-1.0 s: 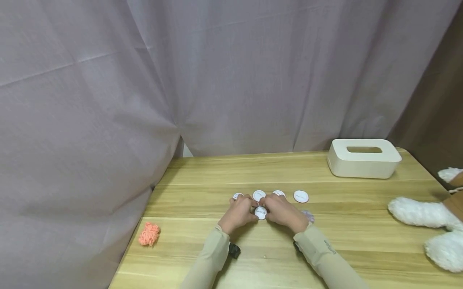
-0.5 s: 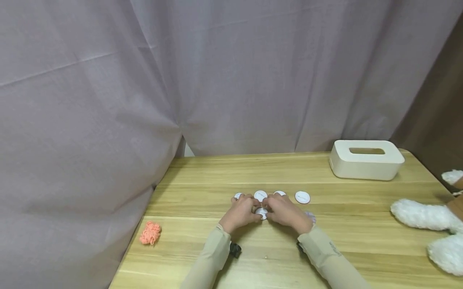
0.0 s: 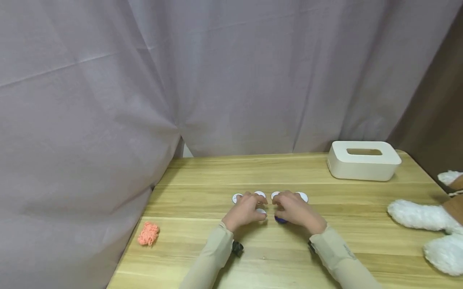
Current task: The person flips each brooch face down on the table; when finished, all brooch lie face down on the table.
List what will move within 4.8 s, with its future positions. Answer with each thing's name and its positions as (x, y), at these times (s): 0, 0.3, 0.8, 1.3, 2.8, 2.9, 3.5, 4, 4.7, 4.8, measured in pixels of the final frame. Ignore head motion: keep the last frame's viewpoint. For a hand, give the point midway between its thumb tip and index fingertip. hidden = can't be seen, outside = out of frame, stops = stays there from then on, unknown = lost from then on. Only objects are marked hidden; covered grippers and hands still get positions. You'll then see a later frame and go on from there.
left hand: (273, 209) (281, 213) (285, 219) (283, 218) (282, 213) (282, 215) (281, 217) (289, 211) (305, 216) (307, 217)
right hand: (281, 208) (291, 211) (294, 219) (293, 219) (292, 211) (291, 212) (292, 214) (299, 209) (314, 217) (315, 218)

